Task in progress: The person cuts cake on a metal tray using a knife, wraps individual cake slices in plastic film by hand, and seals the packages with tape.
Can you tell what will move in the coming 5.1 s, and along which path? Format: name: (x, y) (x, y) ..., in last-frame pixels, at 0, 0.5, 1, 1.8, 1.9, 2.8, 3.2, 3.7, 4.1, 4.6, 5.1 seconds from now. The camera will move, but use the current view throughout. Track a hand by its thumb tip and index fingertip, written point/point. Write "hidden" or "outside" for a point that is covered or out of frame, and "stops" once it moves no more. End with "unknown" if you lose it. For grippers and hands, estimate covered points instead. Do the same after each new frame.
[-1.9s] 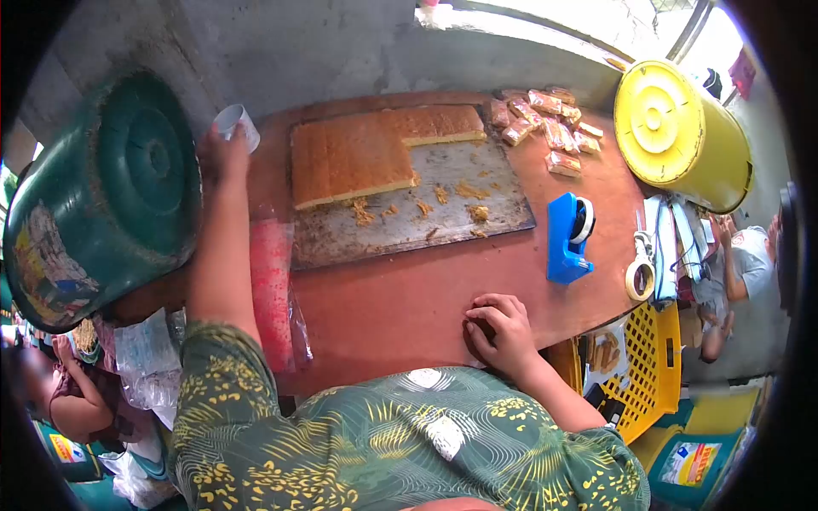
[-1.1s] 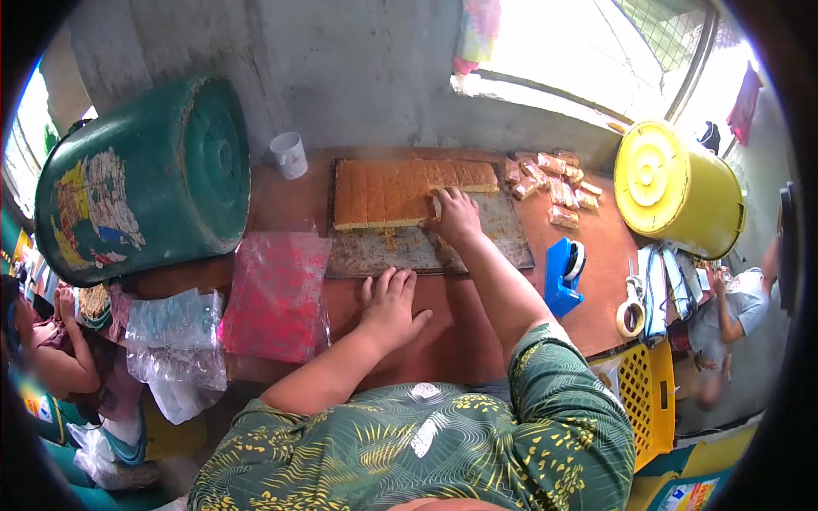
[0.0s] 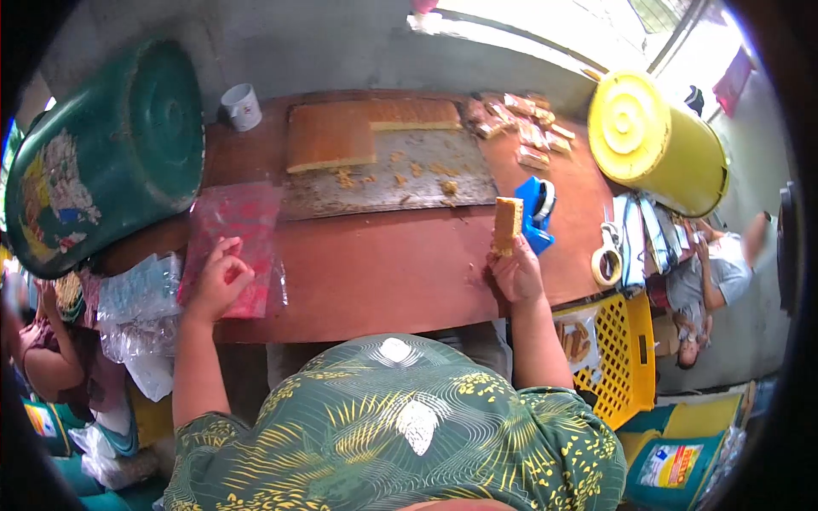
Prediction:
golden cake slice: (507, 225) (506, 229) (512, 233) (390, 272) (390, 273) (402, 294) (403, 289) (398, 291) (396, 293) (395, 294) (406, 273)
clear plastic wrapper with red print: (235, 249) (236, 251) (419, 265) (390, 276) (387, 277) (406, 288) (403, 291) (396, 291) (396, 296) (392, 296) (406, 276)
left hand: (250, 276)/(239, 275) (240, 269)/(242, 266) (418, 306)/(418, 277) unknown
right hand: (519, 236)/(506, 222) (517, 239)/(505, 224) (522, 243)/(504, 230) (405, 288)/(396, 256) (405, 288)/(398, 255) (423, 282)/(425, 274) (420, 290)/(425, 280) (429, 284)/(427, 284) (434, 291)/(441, 282) (436, 309)/(424, 299) (419, 318)/(431, 279)

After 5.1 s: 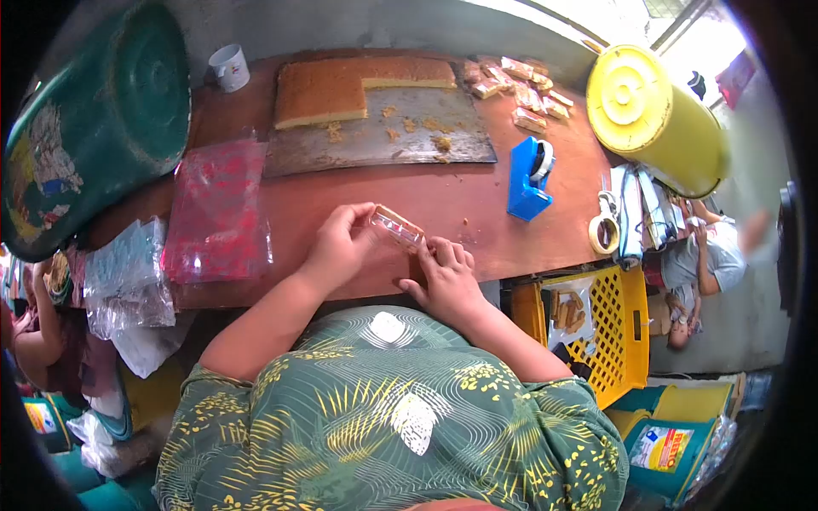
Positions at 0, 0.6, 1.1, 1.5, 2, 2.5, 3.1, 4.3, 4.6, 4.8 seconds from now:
golden cake slice: (397, 227) (404, 242) (406, 245) (407, 247) (403, 245) (417, 258) (405, 263) (517, 72) stops
clear plastic wrapper with red print: (397, 227) (397, 243) (399, 246) (403, 247) (399, 247) (414, 257) (404, 264) (517, 72) stops
left hand: (377, 230)/(373, 209) (413, 272)/(414, 215) (412, 273)/(415, 216) (411, 270)/(415, 216) (396, 257)/(414, 221) (409, 265)/(411, 238) (412, 275)/(411, 251) (377, 216)/(366, 168) (375, 214)/(367, 169) (365, 202)/(365, 167)
right hand: (411, 276)/(424, 235) (421, 262)/(423, 250) (541, 179)/(537, 189) (500, 223)/(500, 231) (415, 248)/(431, 219) (542, 178)/(535, 184) (413, 261)/(421, 261) (364, 113)/(368, 77) (363, 117)/(374, 81) (380, 104)/(398, 85)

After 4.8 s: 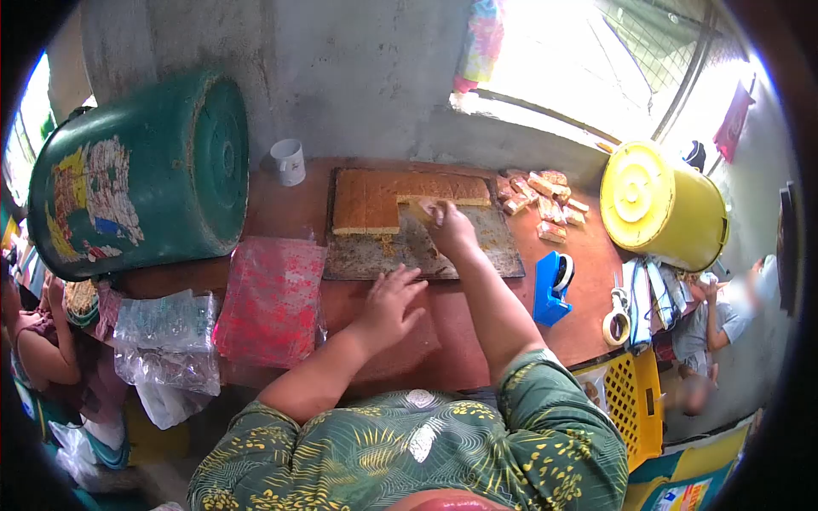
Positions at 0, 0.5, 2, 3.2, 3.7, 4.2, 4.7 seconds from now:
golden cake slice: (424, 212) (422, 354) (439, 341) (451, 353) (448, 348) stops
clear plastic wrapper with red print: (272, 300) (278, 301) (433, 340) (461, 334) (449, 346) (441, 343) (446, 348)
left hand: (418, 314)/(419, 284) (296, 329)/(280, 324) (410, 375)/(400, 325) (454, 336)/(454, 311) (445, 350)/(458, 319) (408, 341)/(414, 332) (411, 349)/(405, 345)
right hand: (429, 223)/(444, 205) (436, 359)/(433, 327) (455, 355)/(451, 324) (472, 344)/(475, 338) (461, 350)/(461, 344) (469, 335)/(468, 337) (467, 345)/(476, 340)

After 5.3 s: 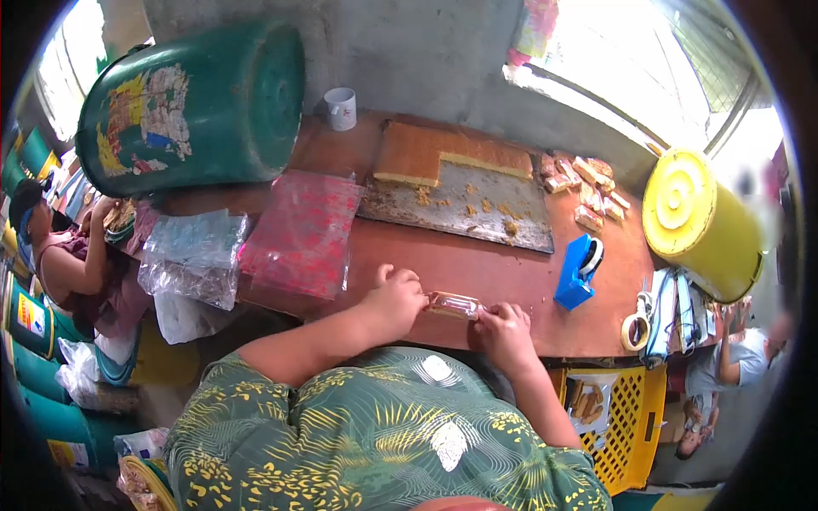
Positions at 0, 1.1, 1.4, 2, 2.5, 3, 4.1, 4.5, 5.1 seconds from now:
golden cake slice: (454, 305) (457, 302) (460, 305) (459, 306) (456, 307) (462, 314) (469, 319) (598, 164) (598, 164)
clear plastic wrapper with red print: (454, 305) (447, 301) (451, 304) (452, 305) (451, 306) (459, 313) (468, 319) (598, 164) (598, 164)
left hand: (420, 310)/(420, 307) (462, 329)/(470, 282) (464, 332)/(471, 282) (464, 327)/(472, 285) (454, 318)/(470, 288) (458, 319)/(462, 300) (468, 319)/(471, 292) (459, 269)/(458, 232) (454, 278)/(457, 238)
right hand: (482, 322)/(480, 314) (485, 315)/(490, 307) (595, 280)/(590, 284) (529, 310)/(529, 313) (481, 299)/(497, 281) (589, 270)/(580, 276) (480, 331)/(497, 319) (503, 181)/(516, 169) (436, 184)/(449, 155)

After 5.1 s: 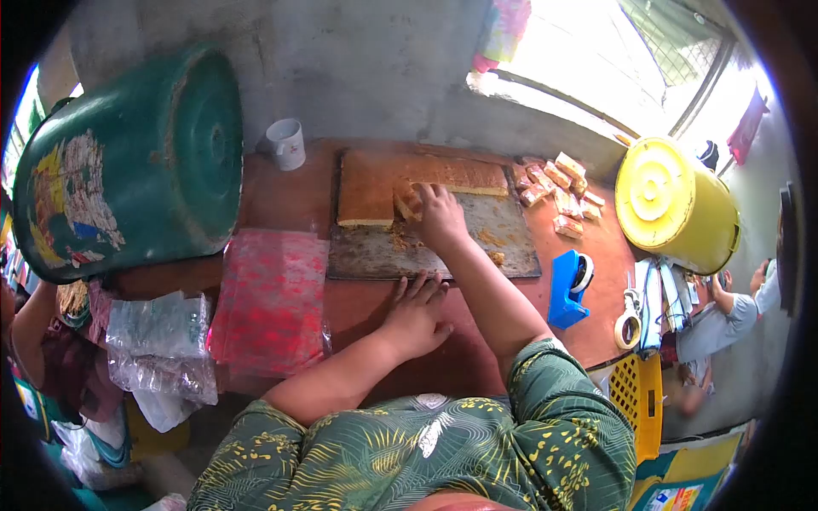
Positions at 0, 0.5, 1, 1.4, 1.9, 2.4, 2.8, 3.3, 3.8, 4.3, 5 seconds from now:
golden cake slice: (408, 204) (482, 224) (535, 315) (536, 318) (538, 318) (536, 317) (476, 349) (471, 362) (484, 372) stops
clear plastic wrapper with red print: hidden (279, 309) (280, 306) (281, 307) (278, 305) (471, 349) (450, 362) (459, 350) (478, 358) (501, 365) (485, 375)
left hand: (447, 329)/(443, 284) (418, 313)/(409, 302) (290, 337)/(275, 331) (292, 337)/(277, 335) (279, 326)/(274, 328) (463, 384)/(465, 363) (420, 380)/(412, 330) (420, 379)/(410, 331) (446, 307)/(437, 295) (484, 365)/(495, 338) (467, 369)/(478, 349)
right hand: (408, 223)/(419, 187) (477, 242)/(492, 220) (525, 333)/(542, 314) (527, 332)/(544, 312) (526, 332)/(543, 312) (525, 330)/(543, 310) (481, 357)/(487, 328) (477, 371)/(481, 347) (481, 417)/(482, 414) (493, 364)/(496, 353) (485, 370)/(489, 366)

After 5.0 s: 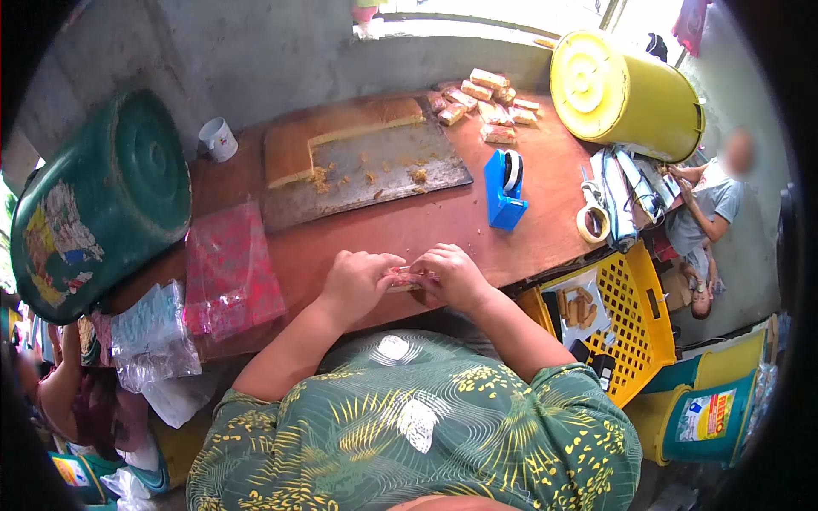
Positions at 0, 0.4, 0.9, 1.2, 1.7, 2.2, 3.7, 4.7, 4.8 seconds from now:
left hand: (397, 281)/(401, 258) (380, 276)/(376, 258) (371, 273)/(373, 267) (364, 286)/(357, 281) (369, 300)/(373, 294) (385, 275)/(378, 254) (412, 299)/(405, 252) (412, 299)/(406, 252) unknown
right hand: (418, 280)/(420, 275) (428, 267)/(430, 262) (425, 272)/(428, 267) (435, 273)/(445, 267) (440, 292)/(433, 285) (426, 306)/(429, 270) (517, 152)/(515, 146) (517, 184)/(517, 154) (512, 183)/(516, 155)

